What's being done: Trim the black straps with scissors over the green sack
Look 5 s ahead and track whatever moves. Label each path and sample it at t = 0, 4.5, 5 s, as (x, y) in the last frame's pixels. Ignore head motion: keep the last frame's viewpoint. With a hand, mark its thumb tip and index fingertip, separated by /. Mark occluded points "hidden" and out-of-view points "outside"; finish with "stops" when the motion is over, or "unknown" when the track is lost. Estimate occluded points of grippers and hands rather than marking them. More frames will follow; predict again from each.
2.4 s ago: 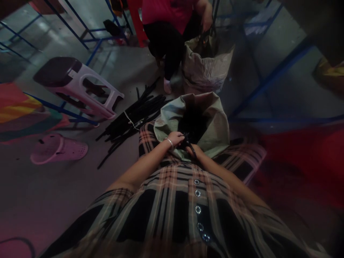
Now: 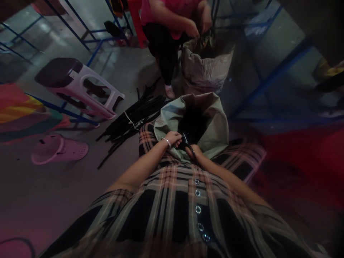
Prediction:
black strap: hidden (127, 97) (70, 89)
left hand: (182, 137)/(182, 137) (129, 99)/(128, 98) (85, 98)/(80, 90)

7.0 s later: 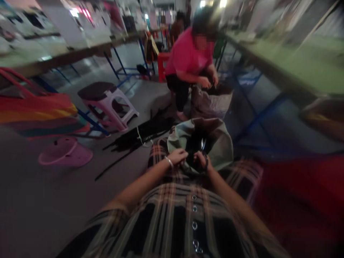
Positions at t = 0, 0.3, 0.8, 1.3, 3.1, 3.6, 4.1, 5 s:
black-handled scissors: hidden (197, 156) (195, 158) (195, 162) hidden hidden (194, 165) (194, 165)
black strap: (189, 157) (186, 152) (188, 157) (150, 166) (146, 167) stops
left hand: (188, 155)/(188, 157) (186, 148)/(186, 148) (188, 152)/(189, 152) (189, 154)/(189, 155) (185, 156)/(185, 158) (186, 156)/(187, 156) (187, 156)/(186, 158) (183, 156)/(182, 159)

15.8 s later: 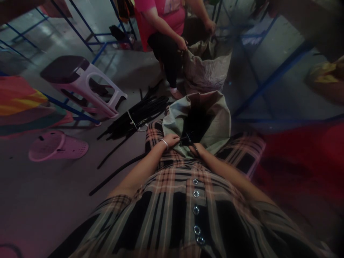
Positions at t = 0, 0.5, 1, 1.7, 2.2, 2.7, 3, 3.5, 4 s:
black-handled scissors: (192, 144) (192, 144) (192, 144) (200, 135) (197, 137) (197, 139) stops
black strap: (141, 157) (142, 157) (143, 155) (189, 135) (142, 158) stops
left hand: (179, 139)/(180, 140) (178, 136)/(178, 137) (183, 138)/(184, 137) (189, 130)/(191, 130) (188, 132)/(188, 133) stops

